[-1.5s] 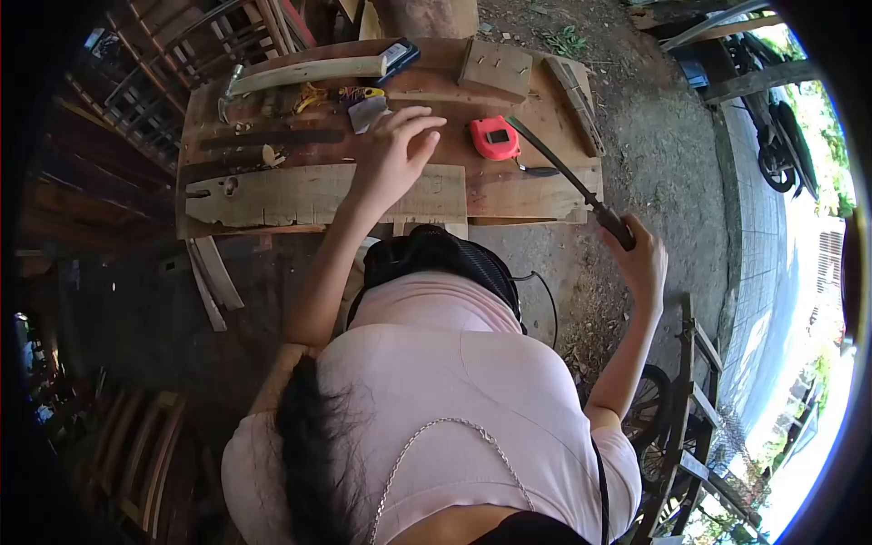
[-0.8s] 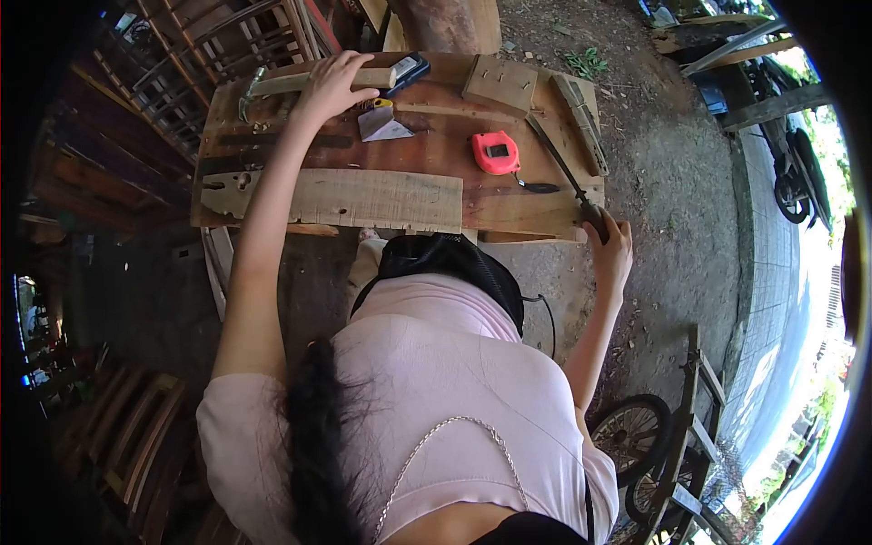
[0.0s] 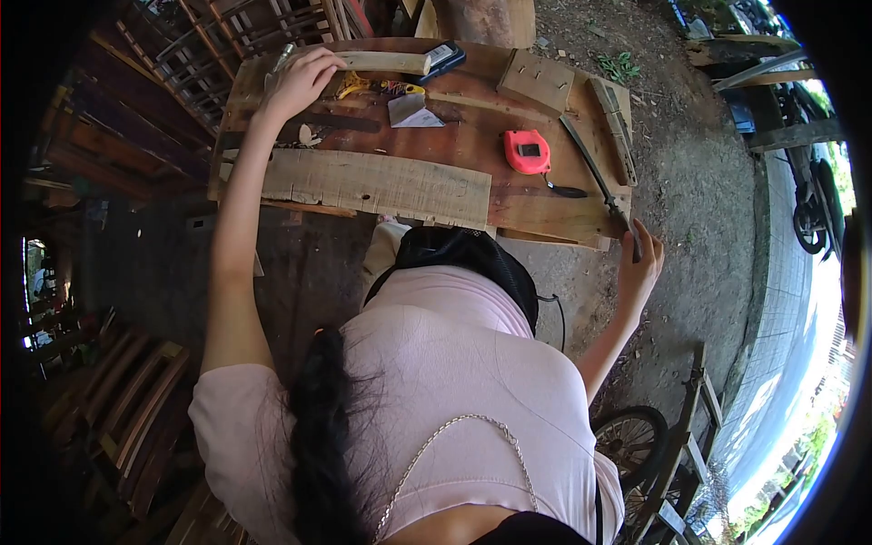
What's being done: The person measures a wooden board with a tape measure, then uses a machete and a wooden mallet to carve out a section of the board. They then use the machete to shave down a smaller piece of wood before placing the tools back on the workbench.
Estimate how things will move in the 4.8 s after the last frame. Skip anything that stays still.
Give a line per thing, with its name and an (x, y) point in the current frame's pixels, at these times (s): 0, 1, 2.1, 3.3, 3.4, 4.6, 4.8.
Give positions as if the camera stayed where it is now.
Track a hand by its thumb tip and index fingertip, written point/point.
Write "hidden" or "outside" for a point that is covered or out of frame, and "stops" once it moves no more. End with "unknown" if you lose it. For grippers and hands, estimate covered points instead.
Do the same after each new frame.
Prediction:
wide-bladed chisel with wooden handle: (282, 135) (282, 135) (330, 159) (402, 172) (398, 173) (285, 154) (271, 150)
wooden stick mallet: (614, 129) (614, 129) (614, 129) (699, 199) (706, 271) (474, 262) (378, 164)
left hand: (334, 65)/(339, 63) (249, 166)/(249, 161) (394, 186)/(397, 140) (461, 192)/(452, 176) (453, 191)/(446, 174) (321, 148)/(317, 144) (306, 142)/(300, 137)
right hand: (629, 233)/(638, 221) (618, 245)/(638, 243) (626, 157)/(644, 151) (678, 224)/(679, 223) (685, 279)/(675, 256) (449, 255)/(437, 227) (343, 209)/(359, 200)

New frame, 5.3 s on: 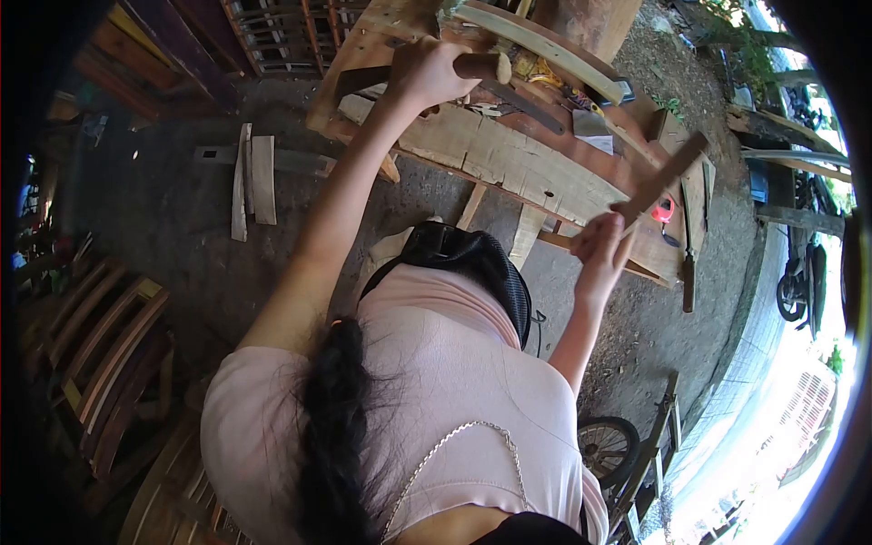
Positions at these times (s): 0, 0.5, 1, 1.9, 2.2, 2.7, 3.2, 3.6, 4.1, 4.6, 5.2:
wide-bladed chisel with wooden handle: (422, 72) (623, 233) (629, 221) (556, 183) (438, 159) (437, 127) (626, 213) (641, 199) (612, 167) (557, 137) (478, 100)
wooden stick mallet: (647, 195) (693, 326) (712, 374) (725, 290) (698, 270) (687, 290) (692, 324) (762, 373) (751, 335) (654, 201) (724, 268)
left hand: (481, 75)/(472, 61) (649, 277)/(649, 269) (658, 256)/(658, 248) (611, 237)/(616, 213) (498, 197)/(497, 136) (501, 173)/(511, 130) (650, 245)/(654, 239) (672, 229)/(680, 215) (654, 187)/(657, 175) (600, 159)/(608, 141) (531, 118)/(539, 98)
right hand: (617, 215)/(612, 205) (677, 326)/(668, 322) (701, 365)/(692, 348) (713, 293)/(699, 279) (690, 273)/(677, 264) (674, 295)/(664, 286) (676, 329)/(668, 319) (759, 375)/(751, 357) (746, 331)/(739, 311) (642, 247)/(640, 232) (719, 263)/(688, 243)

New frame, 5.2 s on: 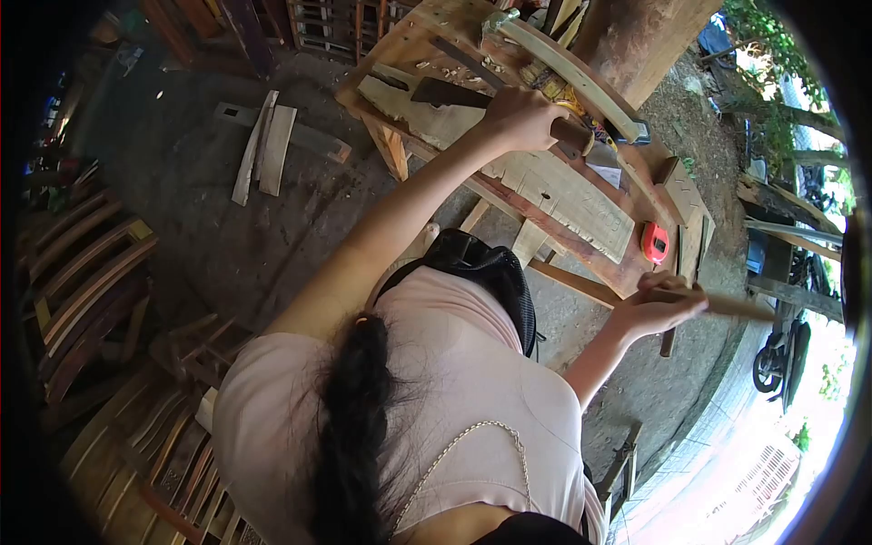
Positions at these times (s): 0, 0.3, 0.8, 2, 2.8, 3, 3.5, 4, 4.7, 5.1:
wide-bladed chisel with wooden handle: (503, 109) (468, 92) (453, 87) (600, 230) (526, 150) (493, 126) (467, 112) (441, 95) (458, 100) (599, 255)
wooden stick mallet: (708, 302) (645, 241) (678, 233) (688, 425) (680, 352) (673, 257) (701, 302) (574, 215) (628, 214) (679, 348)
left hand: (549, 136)/(560, 120) (510, 125)/(523, 111) (497, 107)/(505, 99) (624, 272)/(633, 262) (565, 178)/(578, 162) (537, 151)/(549, 134) (516, 134)/(524, 117) (489, 106)/(493, 93) (509, 107)/(510, 93) (620, 295)/(627, 287)
right hand: (704, 300)/(677, 277) (626, 241)/(608, 242) (660, 217)/(631, 216) (686, 418)/(680, 396) (671, 326)/(654, 307) (638, 268)/(636, 263) (689, 274)/(662, 264) (611, 235)/(596, 228) (602, 255)/(604, 234) (672, 358)/(660, 340)

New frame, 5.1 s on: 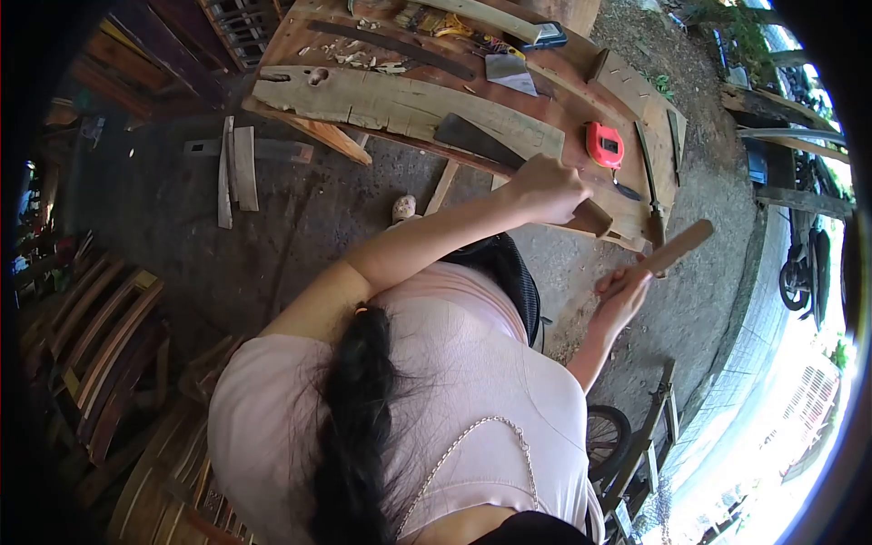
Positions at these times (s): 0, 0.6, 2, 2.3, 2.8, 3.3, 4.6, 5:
wide-bladed chisel with wooden handle: (525, 169) (463, 132) (316, 76) (303, 74) (283, 72) (510, 184) (407, 95) (368, 82)
wooden stick mallet: (661, 259) (676, 275) (365, 119) (390, 126) (351, 94) (644, 291) (618, 283) (547, 229)
left hand: (566, 208)/(571, 198) (512, 160)/(521, 143) (353, 81)/(360, 66) (343, 76)/(348, 60) (322, 67)/(315, 64) (548, 227)/(558, 218) (455, 107)/(463, 93) (409, 91)/(424, 73)
right hand: (653, 273)/(637, 255) (658, 289)/(637, 271) (339, 166)/(356, 166) (416, 121)/(410, 134) (331, 152)/(353, 137) (627, 301)/(618, 280) (602, 241)/(582, 238) (500, 200)/(494, 207)

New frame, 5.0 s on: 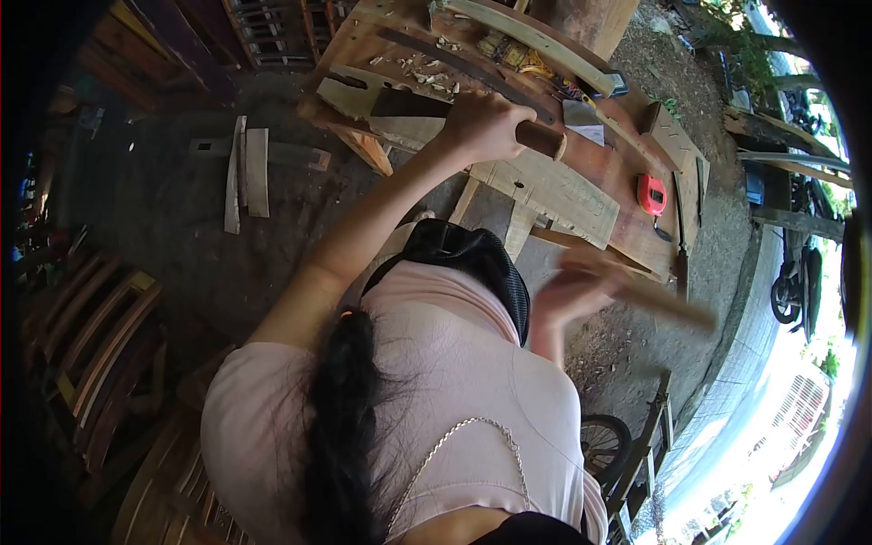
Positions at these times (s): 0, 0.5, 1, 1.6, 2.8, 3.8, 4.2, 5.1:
wide-bladed chisel with wooden handle: (469, 116) (425, 94) (405, 85) (501, 145) (534, 145) (463, 102) (427, 77) (613, 255)
wooden stick mallet: (640, 290) (528, 186) (623, 174) (670, 247) (612, 240) (672, 302) (703, 254) (682, 357)
left hand: (511, 135)/(528, 119) (472, 112)/(483, 98) (452, 87)/(454, 74) (552, 152)/(547, 147) (574, 166)/(580, 159) (511, 118)/(511, 109) (476, 91)/(482, 73) (635, 298)/(639, 293)
right hand: (607, 263)/(595, 265) (490, 226)/(499, 222) (586, 184)/(570, 193) (657, 260)/(645, 250) (596, 273)/(586, 274) (671, 278)/(650, 267) (686, 241)/(666, 226) (670, 354)/(660, 352)

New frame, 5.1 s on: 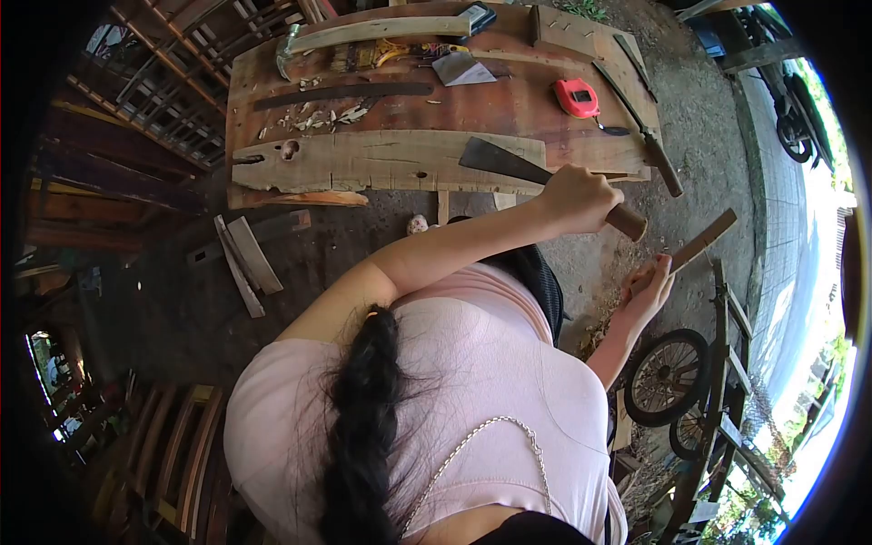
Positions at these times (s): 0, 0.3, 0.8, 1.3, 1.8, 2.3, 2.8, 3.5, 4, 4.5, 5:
wide-bladed chisel with wooden handle: (553, 181) (571, 175) (539, 146) (492, 132) (408, 128) (354, 136) (345, 140) (331, 139) (322, 149) (301, 148) (284, 151)
wooden stick mallet: (685, 253) (767, 336) (714, 290) (609, 190) (619, 186) (663, 184) (582, 208) (580, 140) (545, 175) (386, 160) (392, 157)
left hand: (601, 214)/(603, 206) (615, 201)/(618, 193) (590, 164)/(590, 155) (545, 133)/(542, 127) (457, 118)/(453, 111) (399, 118)/(399, 104) (393, 124)/(391, 111) (375, 121)/(371, 109) (367, 134)/(363, 121) (336, 131)/(335, 112) (322, 136)/(321, 116)
right hand: (669, 257)/(658, 259) (757, 314)/(744, 301) (707, 262)/(693, 261) (578, 227)/(565, 225) (597, 218)/(588, 222) (619, 179)/(595, 182) (534, 187)/(509, 197) (540, 162)/(533, 173) (511, 174)/(487, 184) (380, 207)/(388, 204) (390, 208)/(398, 202)

